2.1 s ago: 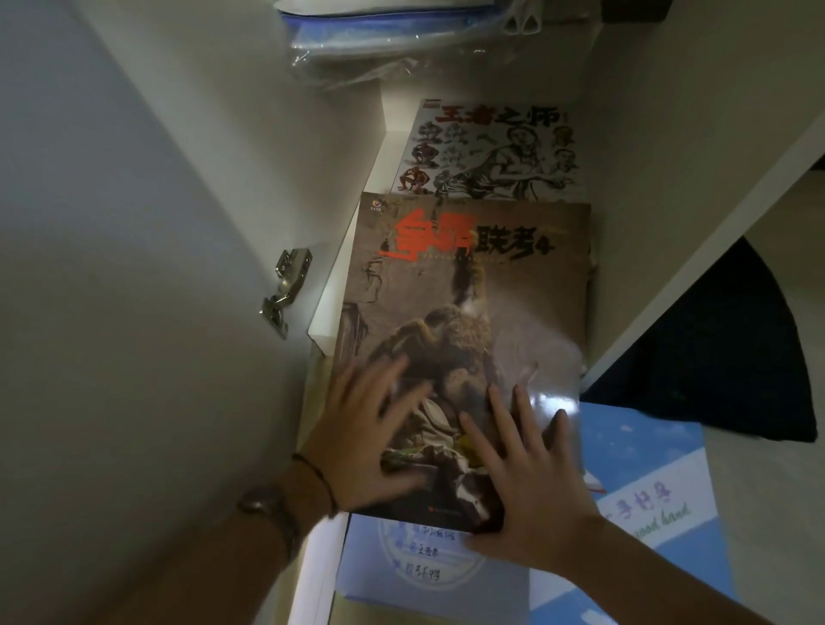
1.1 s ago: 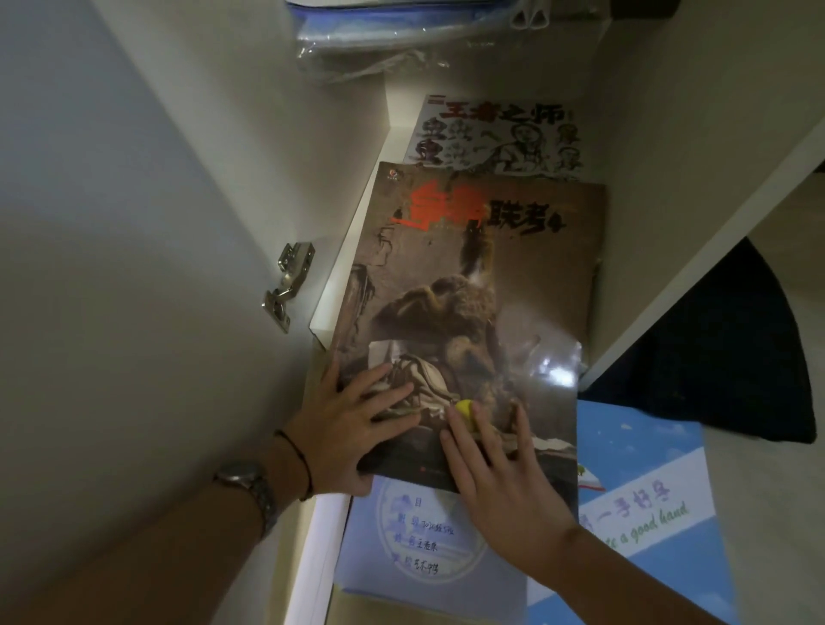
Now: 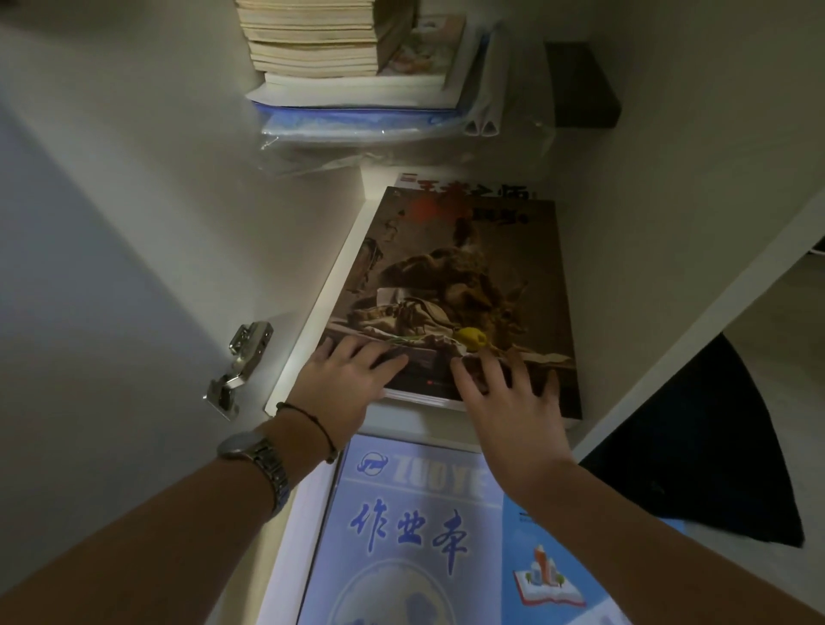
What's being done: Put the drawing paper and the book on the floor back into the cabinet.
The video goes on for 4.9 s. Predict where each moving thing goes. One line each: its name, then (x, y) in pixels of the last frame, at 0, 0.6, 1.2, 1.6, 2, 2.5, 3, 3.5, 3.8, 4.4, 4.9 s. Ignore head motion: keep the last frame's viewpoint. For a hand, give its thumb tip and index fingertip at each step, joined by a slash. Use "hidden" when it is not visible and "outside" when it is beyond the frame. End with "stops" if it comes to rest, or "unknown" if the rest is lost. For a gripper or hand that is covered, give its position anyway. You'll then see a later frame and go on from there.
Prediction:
large brown art book: (454, 286) (459, 257) (464, 245) (464, 240) (457, 235) stops
blue handwriting book: (561, 573) (561, 573) (561, 573) (561, 573) (561, 573) (561, 573) outside outside outside outside outside
left hand: (365, 406)/(390, 362) (388, 330)/(420, 292) (397, 316)/(423, 277) (414, 332)/(420, 284) (408, 407)/(414, 384) (426, 532)/(427, 504) outside/(558, 618) outside/(557, 623) outside/(580, 601) outside/(610, 601) outside
right hand: (488, 422)/(459, 343) (492, 374)/(463, 302) (485, 348)/(466, 284) (481, 350)/(469, 292) (502, 466)/(496, 435) (567, 578)/(577, 531) outside/(697, 622) outside/(695, 616) outside/(694, 612) outside outside

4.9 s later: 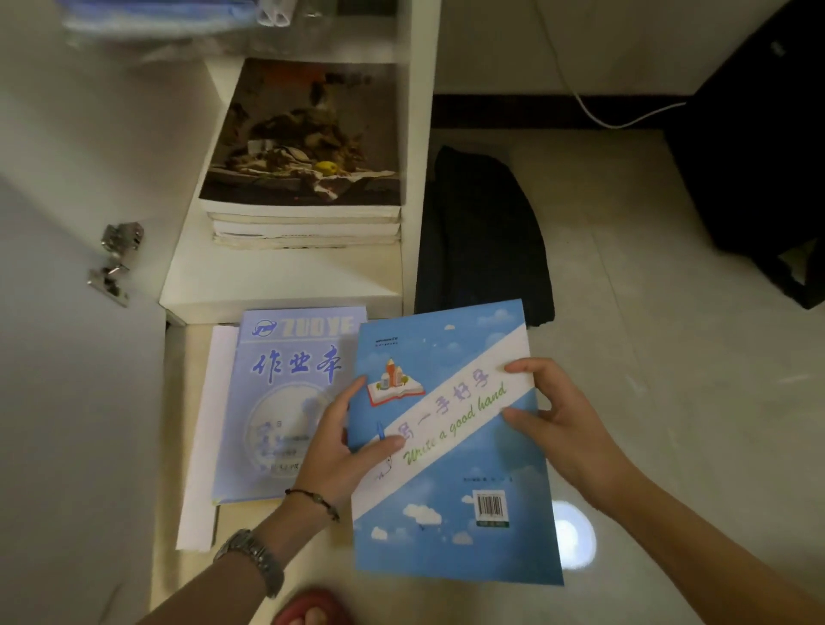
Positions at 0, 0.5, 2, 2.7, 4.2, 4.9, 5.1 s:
blue handwriting book: (454, 441) (271, 377) (291, 257) (296, 196) (318, 145) stops
left hand: (408, 441)/(374, 380) (263, 378)/(221, 313) (280, 258)/(246, 212) (274, 280)/(287, 243) (274, 211)/(261, 196) (276, 225)/(265, 184) (270, 236)/(260, 202)
right hand: (504, 407)/(505, 376) (364, 353)/(370, 311) (360, 278)/(361, 249) (363, 205)/(377, 181) (332, 215)/(304, 175) (322, 210)/(312, 178) (348, 265)/(341, 239)

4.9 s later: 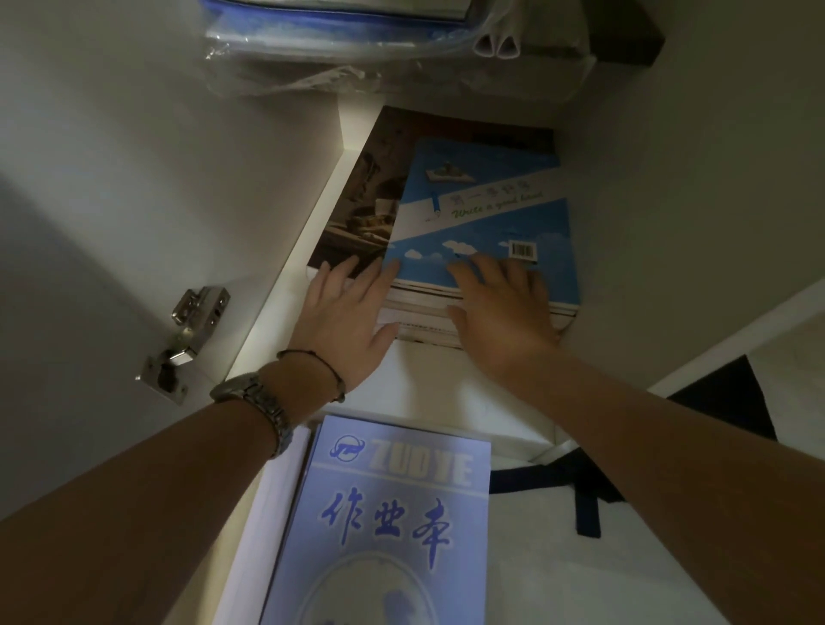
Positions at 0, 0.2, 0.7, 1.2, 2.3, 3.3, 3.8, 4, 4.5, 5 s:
blue handwriting book: (483, 216) (532, 126) stops
notebook bundle with lavender cover: (384, 539) (384, 539) (384, 539) (385, 545) (402, 545) (446, 299) (441, 296) (447, 293) (481, 259) (483, 255)
left hand: (400, 319)/(393, 258) (395, 340)/(385, 284) (307, 542)/(302, 488) (314, 597)/(297, 527) (324, 582)/(319, 519) (393, 277)/(373, 223) (397, 273)/(373, 233) (398, 272)/(379, 232) (444, 367)/(412, 241) (412, 376)/(405, 240)
right hand: (460, 304)/(455, 259) (487, 390)/(485, 353) (480, 604)/(487, 526) outside/(450, 560) outside/(490, 545) (511, 332)/(517, 271) (449, 362)/(465, 327) (420, 407)/(432, 350) (458, 370)/(474, 333) (494, 376)/(489, 320)

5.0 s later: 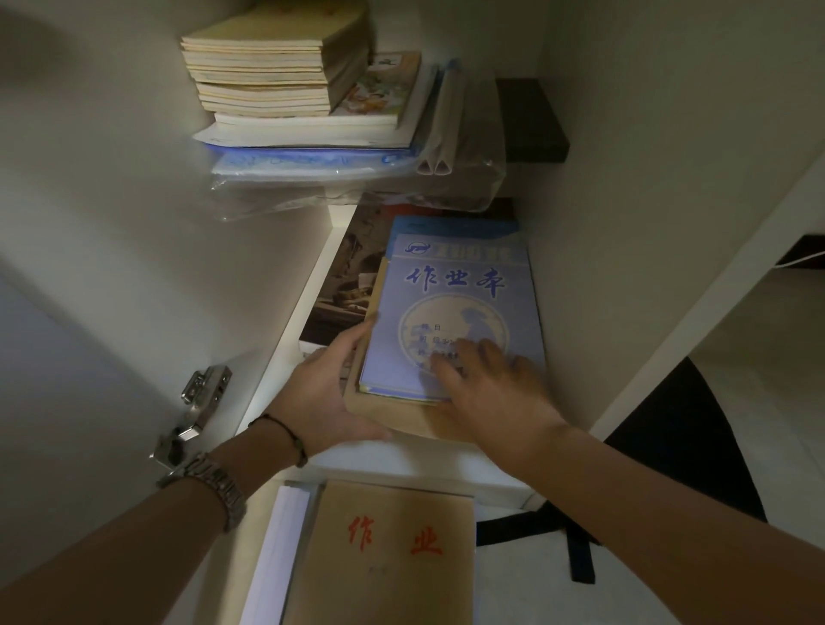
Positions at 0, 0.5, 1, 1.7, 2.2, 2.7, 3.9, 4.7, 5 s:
notebook bundle with lavender cover: (454, 316) (458, 290) (455, 292) (458, 291) (455, 282) (462, 278) stops
notebook bundle with tan cover: (383, 561) (383, 561) (383, 561) (383, 561) (383, 561) (383, 561) outside outside outside
left hand: (392, 433)/(378, 314) (411, 391)/(378, 302) (407, 390)/(376, 307) (419, 363)/(389, 294) (426, 351)/(388, 292) (405, 364)/(377, 313) outside/(309, 565) outside/(305, 557) outside/(327, 568)
right hand: (472, 426)/(462, 375) (470, 351)/(463, 341) (467, 357)/(461, 341) (471, 342)/(450, 324) (459, 329)/(445, 300) (499, 481)/(476, 437) outside/(454, 572) outside/(472, 568) outside/(469, 559)

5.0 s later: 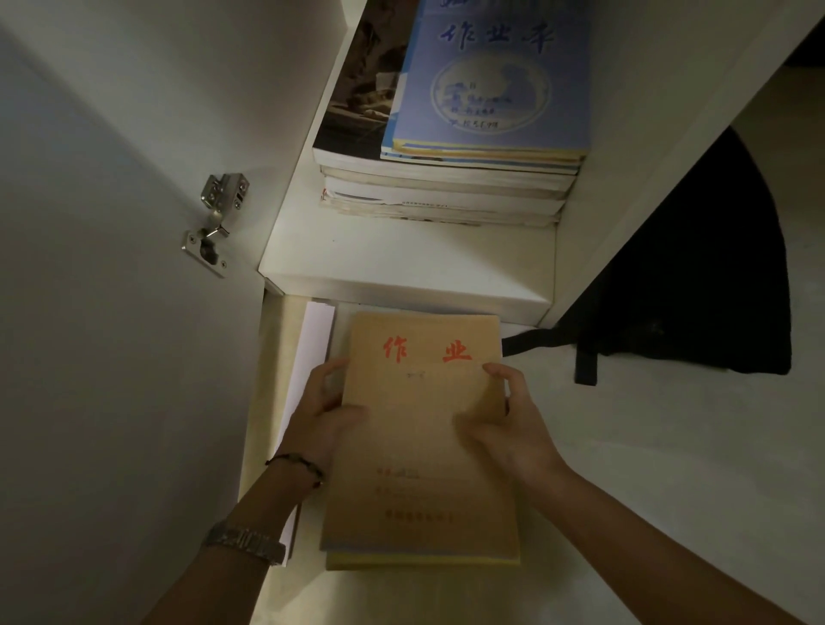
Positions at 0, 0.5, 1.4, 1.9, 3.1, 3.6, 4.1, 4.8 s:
notebook bundle with tan cover: (421, 436) (417, 446) (372, 337) (387, 199) (448, 89) (456, 72) (492, 43) (498, 52)
left hand: (369, 407)/(356, 359) (363, 414)/(342, 369) (293, 302)/(254, 242) (310, 156)/(288, 94) (402, 212)/(363, 65) (412, 178)/(369, 61) (450, 149)/(401, 49) (442, 147)/(417, 43)
right hand: (461, 415)/(482, 361) (472, 421)/(487, 367) (444, 299)/(460, 220) (468, 152)/(489, 61) (470, 124)/(550, 62) (455, 167)/(574, 71) (483, 210)/(550, 106) (510, 124)/(511, 82)

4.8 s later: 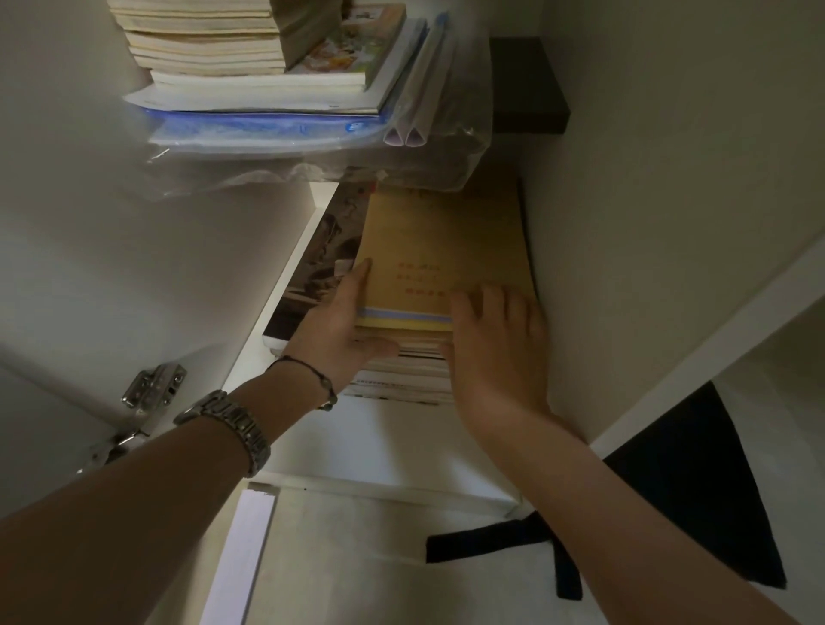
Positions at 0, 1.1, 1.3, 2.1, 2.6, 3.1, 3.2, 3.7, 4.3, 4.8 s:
notebook bundle with tan cover: (445, 258) (447, 241) stops
long white paper strips: (239, 561) (239, 561) (239, 561) outside outside outside outside (355, 459) (361, 448) (378, 451)
left hand: (394, 340)/(369, 251) (242, 561)/(237, 538) outside/(227, 616) outside/(227, 621) outside outside/(329, 602) outside/(338, 578) (303, 566)/(321, 528) (290, 597)/(305, 564) outside
right hand: (459, 325)/(457, 288) (395, 622)/(375, 570) (374, 619)/(365, 569) outside/(352, 603) outside/(393, 565) (424, 624)/(382, 553) (432, 593)/(395, 536) (437, 474)/(417, 443) (435, 475)/(423, 451) outside/(572, 614)

